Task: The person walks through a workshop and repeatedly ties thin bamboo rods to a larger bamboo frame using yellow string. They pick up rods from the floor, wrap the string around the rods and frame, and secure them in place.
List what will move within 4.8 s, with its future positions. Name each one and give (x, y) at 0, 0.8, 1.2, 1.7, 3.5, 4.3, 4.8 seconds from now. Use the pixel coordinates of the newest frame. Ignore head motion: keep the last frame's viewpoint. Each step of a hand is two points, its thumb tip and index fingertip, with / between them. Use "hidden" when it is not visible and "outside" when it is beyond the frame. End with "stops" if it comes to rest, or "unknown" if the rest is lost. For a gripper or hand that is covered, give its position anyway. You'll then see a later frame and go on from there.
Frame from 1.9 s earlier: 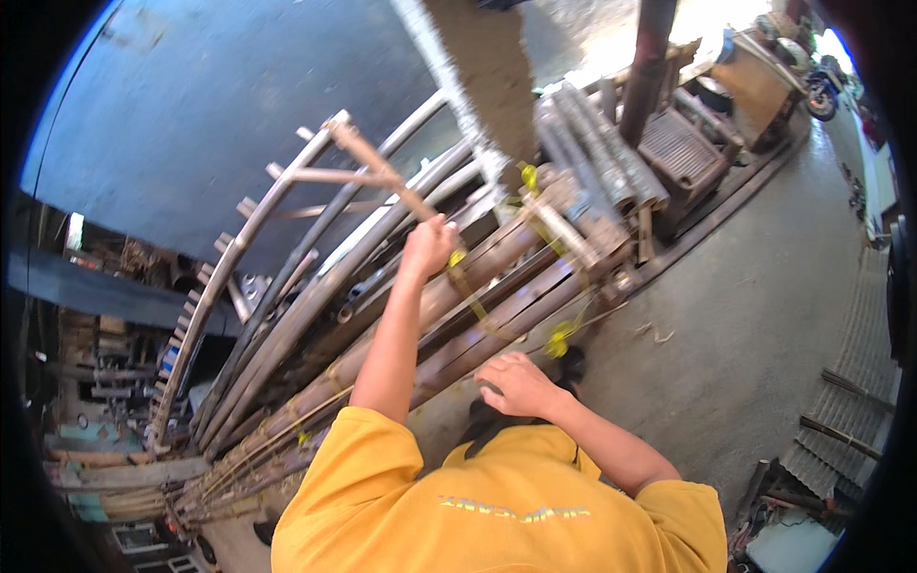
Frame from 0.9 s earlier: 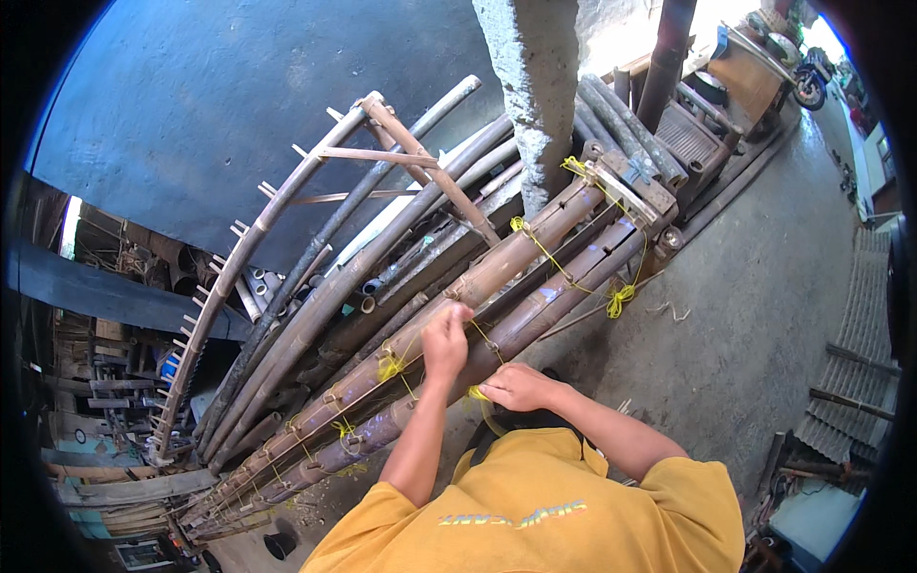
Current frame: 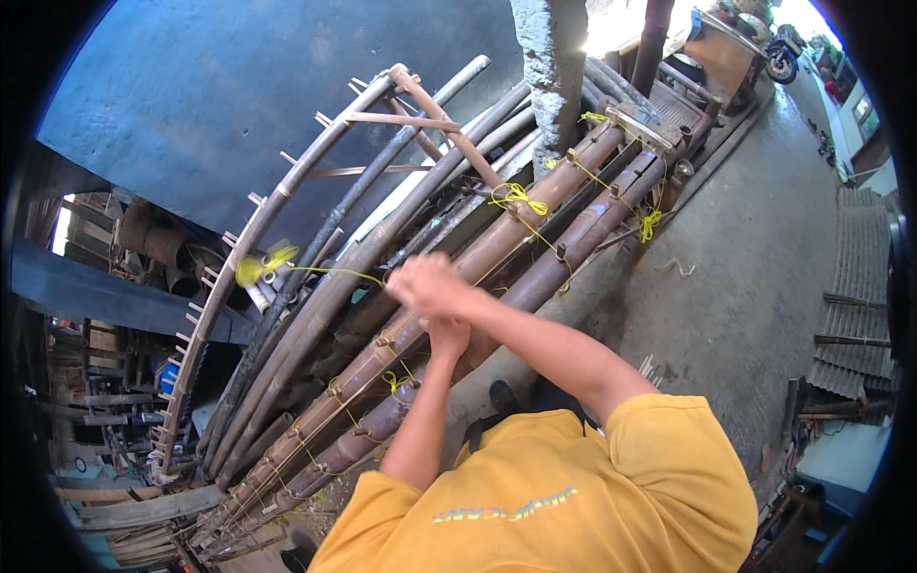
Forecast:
yellow string bundle: (265, 265) (393, 266) hidden hidden hidden hidden hidden
yellow string bundle: hidden (606, 288) (659, 411) hidden hidden hidden hidden
yellow string bundle: hidden hidden hidden (397, 382) (288, 427) hidden hidden
left hand: (465, 302)/(462, 299) (412, 244)/(413, 245) (366, 315)/(371, 315) (412, 359)/(404, 352) (348, 404)/(352, 399) (294, 401)/(297, 396) (312, 432)/(318, 427)
right hand: (396, 290)/(405, 293) (649, 311)/(637, 344) (549, 400)/(533, 392) (373, 397)/(375, 400) (305, 407)/(320, 417) (341, 482)/(339, 482) (273, 418)/(286, 419)

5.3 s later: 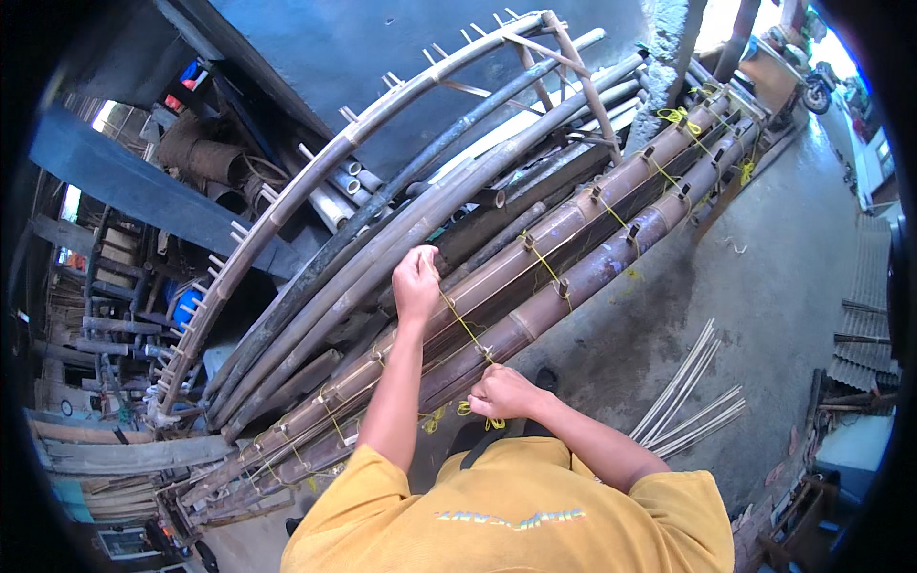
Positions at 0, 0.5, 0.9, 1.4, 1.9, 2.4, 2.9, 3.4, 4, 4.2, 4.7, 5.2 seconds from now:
yellow string bundle: hidden hidden (366, 393) (378, 330) (388, 283) hidden hidden hidden hidden hidden hidden hidden
yellow string bundle: hidden hidden hidden hidden hidden (343, 423) (285, 463) (366, 494) hidden hidden hidden hidden
yellow string bundle: hidden hidden hidden hidden hidden hidden (239, 416) (298, 362) (286, 397) (283, 408) (283, 408) hidden
yellow string bundle: hidden hidden hidden hidden hidden hidden hidden hidden hidden (251, 462) (276, 411) (290, 379)
left hand: (427, 256)/(434, 255) (385, 360)/(384, 351) (403, 368)/(398, 361) (391, 366)/(395, 365) (373, 310)/(375, 309) (354, 415)/(347, 404) (340, 407)/(346, 398) (310, 354)/(317, 354) (305, 444)/(304, 436) (308, 437)/(303, 426) (298, 436)/(303, 433) (268, 396)/(276, 390)
right hand: (472, 401)/(487, 399) (427, 416)/(416, 417) (355, 414)/(356, 409) (376, 425)/(399, 431) (408, 447)/(415, 439) (341, 435)/(338, 440) (288, 396)/(305, 404) (356, 487)/(373, 488) (331, 463)/(326, 463) (255, 453)/(266, 453) (304, 497)/(320, 498) (314, 499)/(312, 489)

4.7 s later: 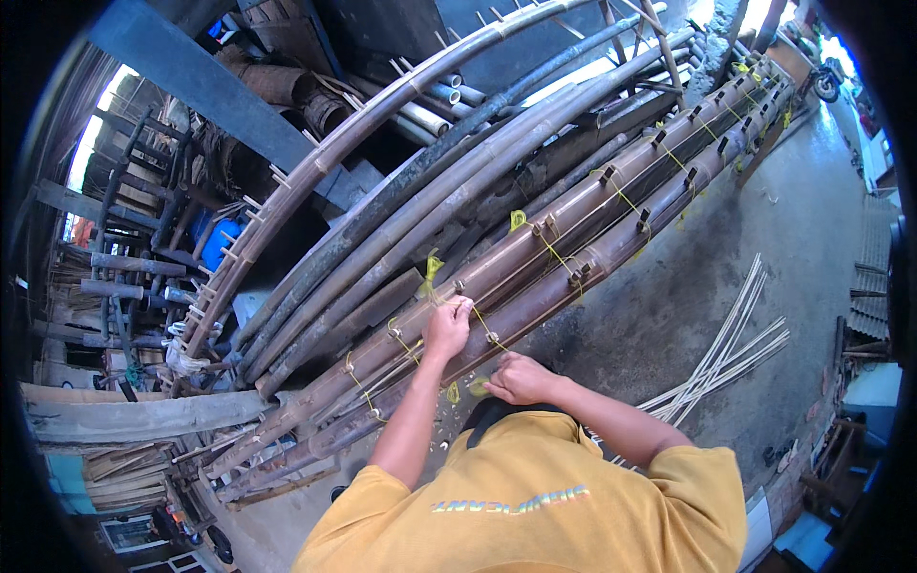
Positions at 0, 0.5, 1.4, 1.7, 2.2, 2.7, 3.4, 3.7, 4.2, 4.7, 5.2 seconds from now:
thin bamboo strip: hidden hidden hidden hidden hidden hidden hidden (669, 422) (709, 387) (708, 391) (846, 378)
yellow string bundle: (431, 272) (457, 229) hidden hidden hidden hidden hidden hidden hidden hidden hidden
yellow string bundle: hidden hidden (358, 390) (390, 277) hidden hidden hidden hidden hidden hidden hidden
yellow string bundle: hidden hidden hidden hidden hidden hidden (436, 438) (552, 394) hidden hidden hidden
left hand: (466, 302)/(465, 304) (418, 255)/(422, 253) (416, 349)/(417, 346) (381, 284)/(387, 286) (364, 378)/(366, 369) (370, 384)/(377, 381) (356, 320)/(354, 321) (459, 276)/(454, 260) (641, 431)/(645, 419) (650, 430)/(652, 420) (707, 377)/(704, 366)
right hand: (478, 390)/(497, 390) (472, 404)/(467, 390) (411, 410)/(433, 413) (427, 421)/(447, 422) (405, 409)/(396, 412) (318, 364)/(337, 374) (527, 416)/(516, 440) (567, 413)/(562, 418) (664, 397)/(658, 399) (670, 400)/(668, 403) (820, 379)/(817, 376)

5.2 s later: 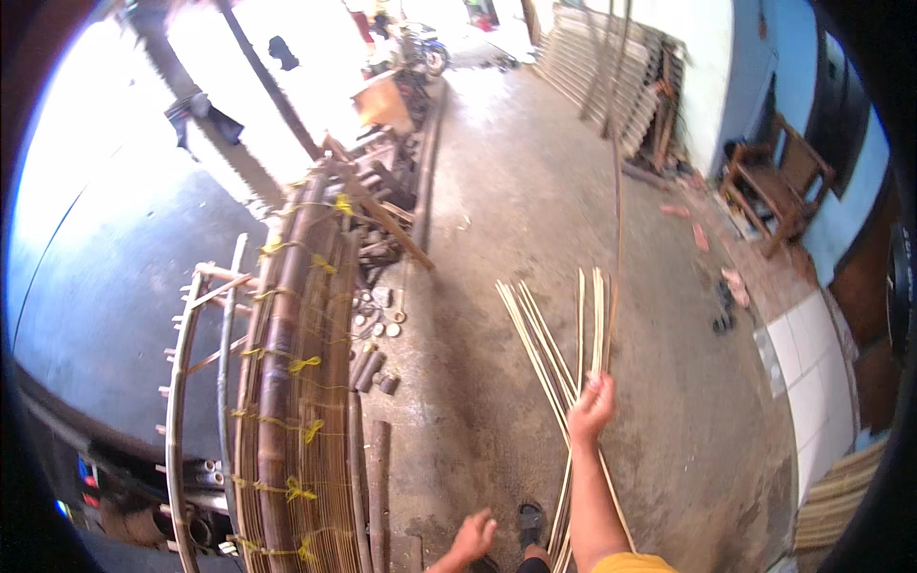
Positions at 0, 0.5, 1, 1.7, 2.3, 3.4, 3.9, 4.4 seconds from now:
thin bamboo strip: (612, 337) (202, 439) (234, 476) (250, 299) (236, 243) (260, 246) (257, 232) hidden
yellow string bundle: hidden hidden hidden hidden hidden (256, 266) (275, 253) hidden
yellow string bundle: hidden hidden hidden hidden hidden hidden (276, 172) (286, 136)
left hand: (494, 525)/(488, 514) (274, 546)/(278, 540) outside (276, 253)/(276, 257) (273, 231)/(279, 237) (298, 231)/(295, 234) (289, 225)/(292, 227) (292, 217)/(293, 225)
right hand: (590, 382)/(588, 378) (245, 408)/(243, 418) (336, 466)/(344, 472) (367, 268)/(369, 277) (284, 197)/(286, 203) (261, 229)/(267, 238) (312, 224)/(320, 223) (336, 192)/(336, 201)

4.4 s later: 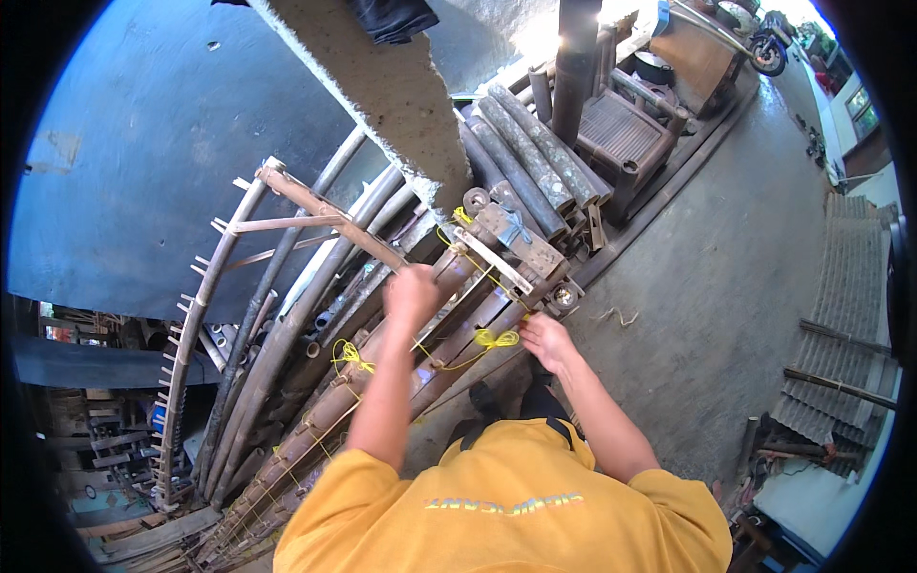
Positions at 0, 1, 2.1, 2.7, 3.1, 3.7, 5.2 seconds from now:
thin bamboo strip: hidden hidden (314, 453) (349, 412) (290, 476) (295, 467) (300, 465)
yellow string bundle: (348, 355) (348, 355) (348, 355) (387, 454) hidden hidden hidden
yellow string bundle: (461, 216) (514, 385) hidden (519, 343) stops
left hand: (437, 280)/(431, 288) (433, 221)/(443, 224) (369, 389)/(373, 384) (322, 340)/(326, 339) (325, 431)/(322, 420) (330, 430)/(335, 424) (283, 407)/(288, 399)
right hand: (533, 316)/(522, 317) (516, 353)/(531, 355) (307, 369)/(324, 373) (396, 461)/(403, 454) (360, 460)/(355, 462) (181, 424)/(189, 423) (335, 505)/(342, 503)

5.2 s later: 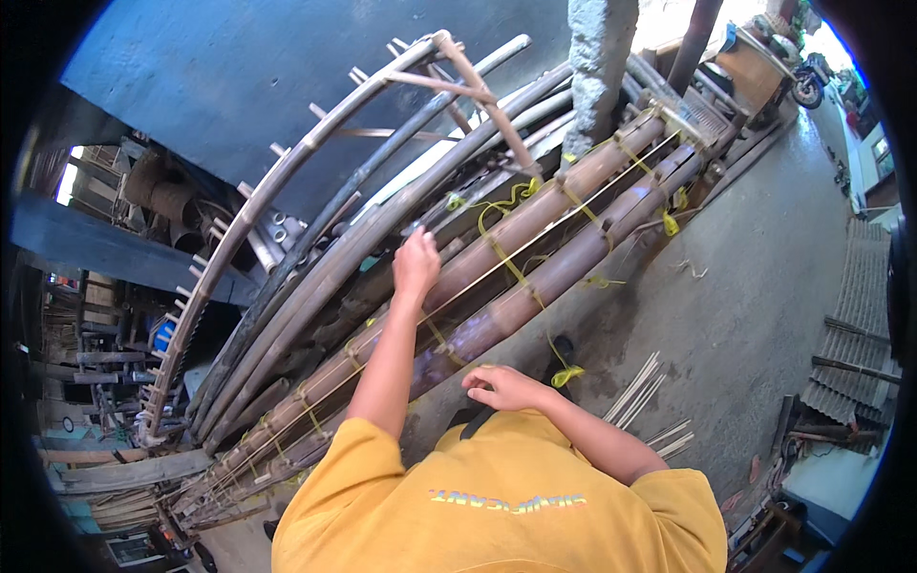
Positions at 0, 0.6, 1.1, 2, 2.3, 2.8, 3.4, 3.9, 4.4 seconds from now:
thin bamboo strip: (433, 314) (373, 357) (403, 328) (376, 355) (371, 357) (348, 369) (356, 370) (320, 400) (315, 402)
yellow string bundle: hidden (368, 277) (355, 251) hidden hidden hidden hidden hidden hidden
yellow string bundle: hidden hidden hidden hidden hidden (324, 340) (320, 288) hidden hidden
yellow string bundle: hidden hidden hidden hidden hidden hidden (381, 411) (380, 441) (380, 441)
yellow string bundle: hidden hidden hidden hidden hidden hidden hidden (335, 403) (288, 399)
left hand: (431, 229)/(430, 228) (419, 314)/(421, 309) (386, 254)/(390, 259) (375, 363)/(368, 356) (370, 367)/(364, 359) (365, 362)/(369, 355) (336, 305)/(342, 305) (318, 402)/(318, 394) (314, 400)/(318, 394)
right hand: (478, 374)/(482, 375) (378, 287)/(396, 299) (440, 398)/(453, 396) (403, 379)/(393, 388) (376, 400)/(364, 410) (321, 339)/(342, 332) (393, 413)/(392, 423) (332, 419)/(324, 425) (295, 456)/(313, 458)

